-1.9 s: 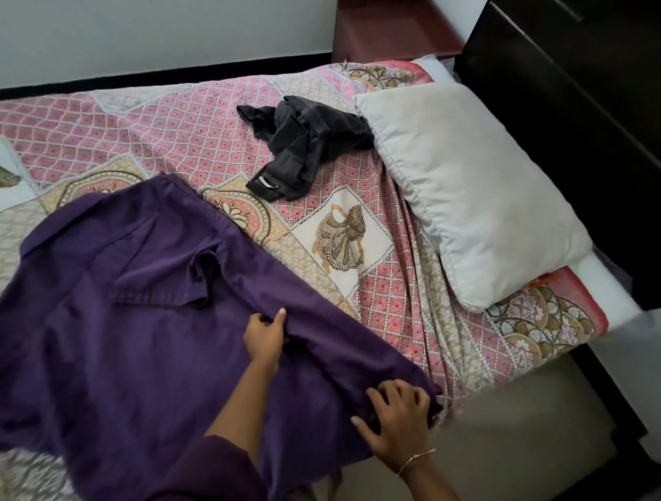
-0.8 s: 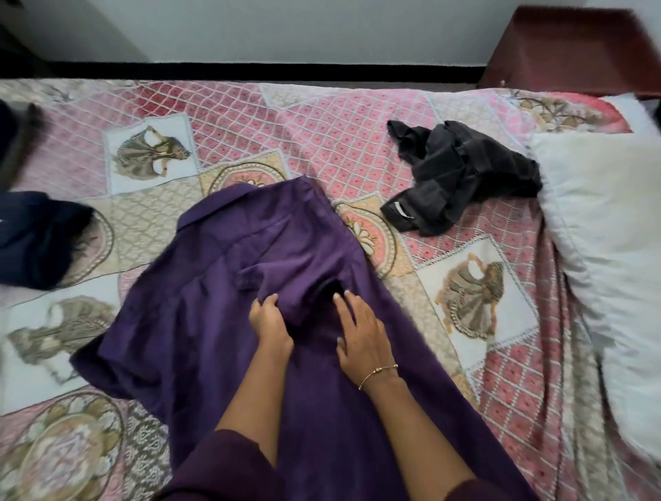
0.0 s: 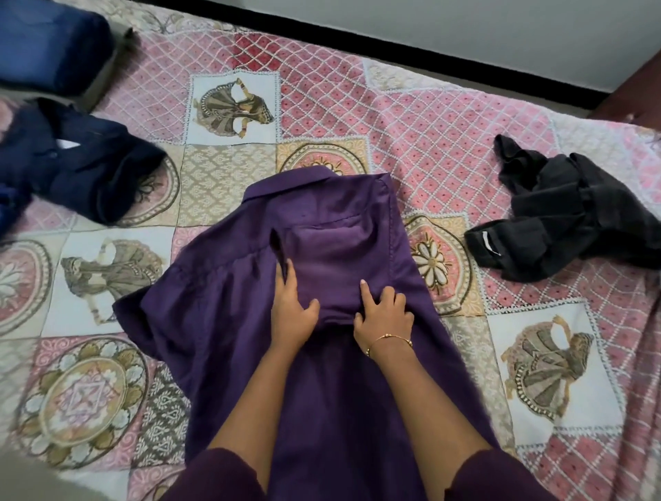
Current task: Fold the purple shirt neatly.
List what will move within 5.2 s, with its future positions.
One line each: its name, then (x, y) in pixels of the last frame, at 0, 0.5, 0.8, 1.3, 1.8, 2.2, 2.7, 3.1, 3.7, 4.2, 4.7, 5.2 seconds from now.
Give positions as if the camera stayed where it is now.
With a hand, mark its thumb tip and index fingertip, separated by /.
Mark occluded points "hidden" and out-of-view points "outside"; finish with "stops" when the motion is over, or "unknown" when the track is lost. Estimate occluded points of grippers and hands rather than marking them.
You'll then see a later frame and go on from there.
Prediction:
purple button-up shirt: (325, 356) (304, 350) (315, 352) (310, 359) (321, 355) (339, 353) (342, 347) (340, 338) (336, 335) (354, 372) (363, 412) (378, 439)
left hand: (318, 298)/(286, 257) (196, 311)/(173, 305) (147, 340)/(132, 360) (125, 346)/(138, 336) (272, 333)/(264, 304) (270, 329)/(253, 307) (289, 281)/(257, 255) (238, 248)/(231, 257) (246, 249)/(219, 242) (297, 430)/(266, 418) outside outside
right hand: (356, 309)/(365, 275) (272, 320)/(276, 303) (232, 351)/(234, 318) (235, 359)/(218, 324) (300, 278)/(277, 285) (342, 315)/(344, 305) (373, 300)/(371, 294) (378, 259)/(379, 244) (389, 249)/(400, 248) (345, 408)/(342, 386) outside outside

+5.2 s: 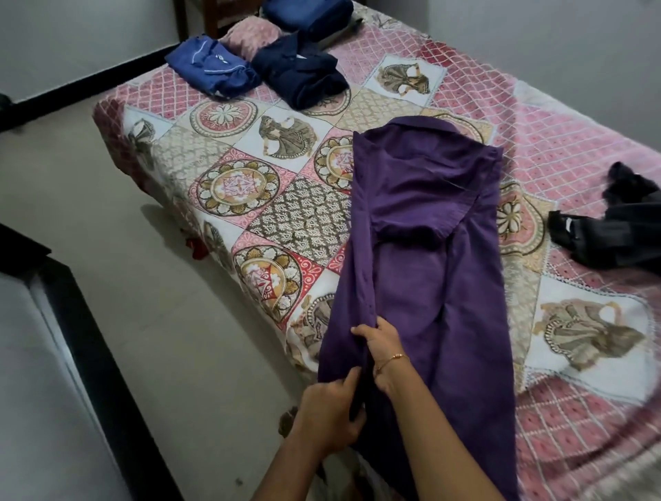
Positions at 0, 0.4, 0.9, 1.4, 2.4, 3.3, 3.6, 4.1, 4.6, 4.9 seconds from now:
purple button-up shirt: (418, 274) (421, 280) (428, 291) (426, 295) (430, 308) (425, 266) (421, 248) (421, 231) (422, 210) (416, 215)
left hand: (361, 415)/(356, 380) (364, 454)/(365, 406) (362, 432)/(350, 414) (319, 422)/(333, 403) (337, 429)/(320, 408) (351, 271)/(350, 265) (369, 241)/(361, 228) (383, 184)/(380, 181) (383, 136)/(371, 142) (379, 140)/(366, 140)
right hand: (353, 330)/(354, 326) (368, 347)/(370, 344) (361, 376)/(354, 372) (355, 422)/(352, 410) (360, 481)/(364, 480) (384, 254)/(375, 261) (387, 223)/(388, 224) (444, 208)/(456, 204) (450, 157)/(449, 167) (445, 162)/(449, 161)

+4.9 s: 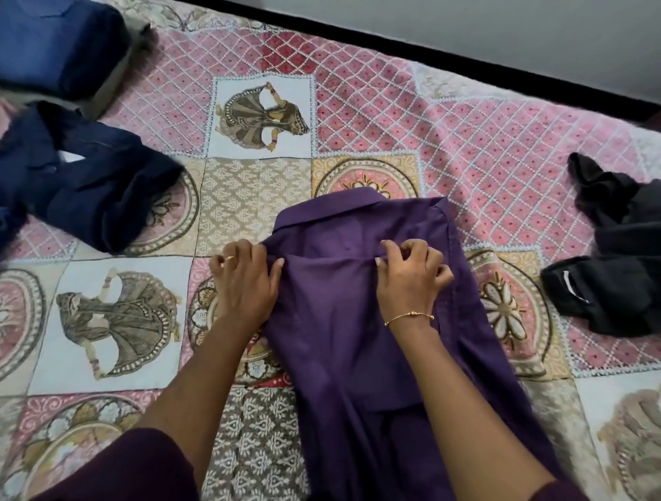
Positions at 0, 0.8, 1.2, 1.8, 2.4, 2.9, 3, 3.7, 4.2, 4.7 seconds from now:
purple button-up shirt: (387, 372) (423, 437) (418, 453) outside outside outside outside outside outside outside
left hand: (276, 260)/(255, 258) (336, 465)/(323, 474) (287, 485)/(308, 488) outside outside outside outside outside outside outside
right hand: (386, 259)/(390, 251) (365, 451)/(360, 455) outside outside outside outside outside outside outside outside

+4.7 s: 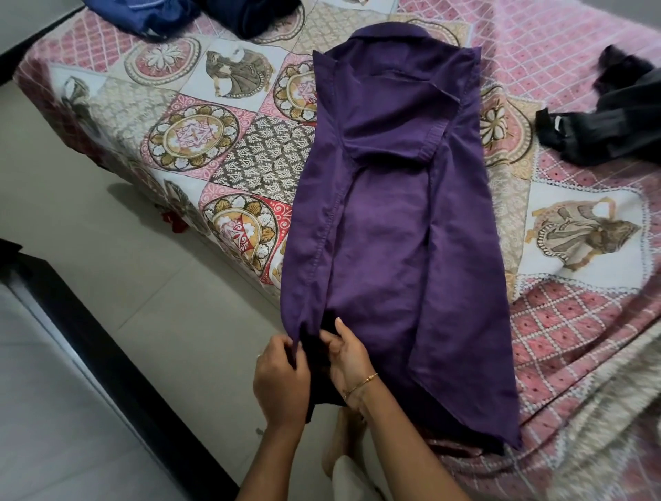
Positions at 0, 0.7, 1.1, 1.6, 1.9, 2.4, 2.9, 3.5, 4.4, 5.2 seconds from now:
purple button-up shirt: (398, 212) (404, 216) (410, 227) (405, 231) (410, 210) (397, 166) (395, 173) (398, 167) (400, 157) (393, 149)
left hand: (299, 347)/(296, 351) (357, 393)/(354, 379) (353, 355)/(298, 331) (353, 385)/(339, 369) (343, 342)/(353, 341) (310, 233)/(306, 232) (355, 270)/(330, 278) (348, 261)/(355, 238) (330, 266)/(326, 258) (271, 275)/(276, 252)
right hand: (332, 319)/(298, 329) (346, 337)/(352, 361) (419, 347)/(419, 331) (454, 386)/(483, 332) (462, 332)/(453, 316) (483, 247)/(489, 249) (457, 267)/(495, 276) (402, 286)/(413, 279) (370, 298)/(373, 302) (456, 220)/(458, 217)

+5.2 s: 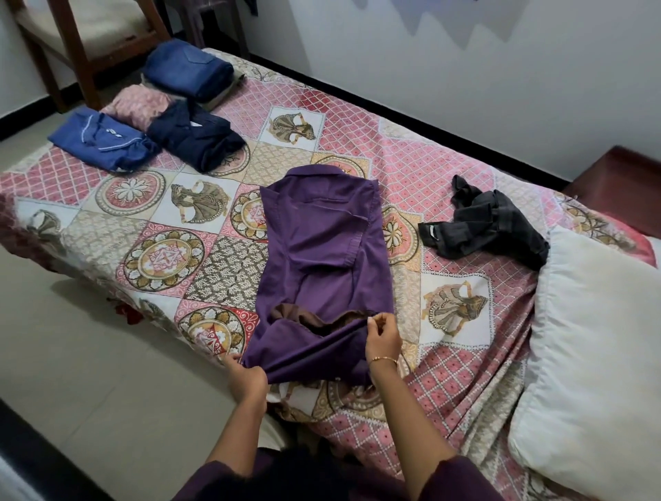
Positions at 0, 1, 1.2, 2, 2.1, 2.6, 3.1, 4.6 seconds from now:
purple button-up shirt: (324, 277) (323, 273) (324, 269) (324, 268) (323, 269) (323, 272) (324, 272) (320, 201)
left hand: (246, 379)/(247, 359) (259, 305)/(253, 307) (281, 297)/(274, 298) (336, 324)/(325, 329) (333, 320)/(322, 325) (295, 342)/(277, 326) (269, 337)/(252, 330) (264, 214)/(269, 212)
right hand: (370, 321)/(370, 321) (339, 344)/(344, 328) (364, 335)/(377, 331) (354, 306)/(342, 308) (355, 302)/(341, 308) (377, 341)/(395, 341) (381, 352)/(387, 346) (382, 211)/(387, 207)

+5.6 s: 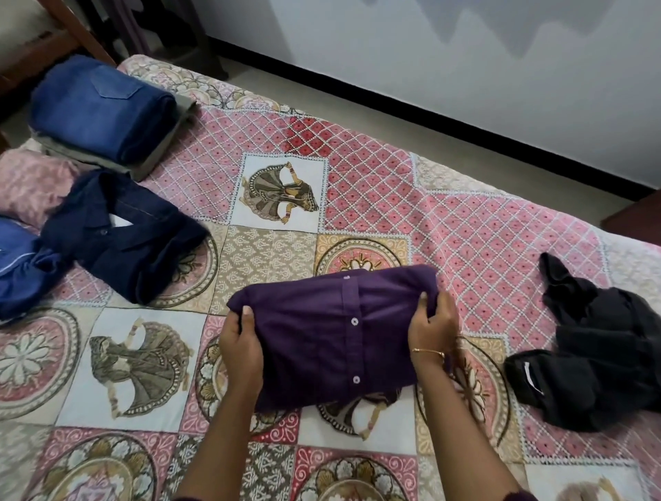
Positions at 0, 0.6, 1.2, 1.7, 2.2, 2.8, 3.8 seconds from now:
purple button-up shirt: (339, 333) (343, 333) (408, 402) (438, 457) (459, 467) (453, 457) outside
left hand: (240, 308)/(253, 311) (288, 320)/(283, 323) (555, 431)/(521, 389) (401, 469)/(376, 444) (383, 386)/(381, 392) (408, 370)/(393, 386) outside
right hand: (423, 288)/(425, 293) (345, 319)/(357, 312) unknown

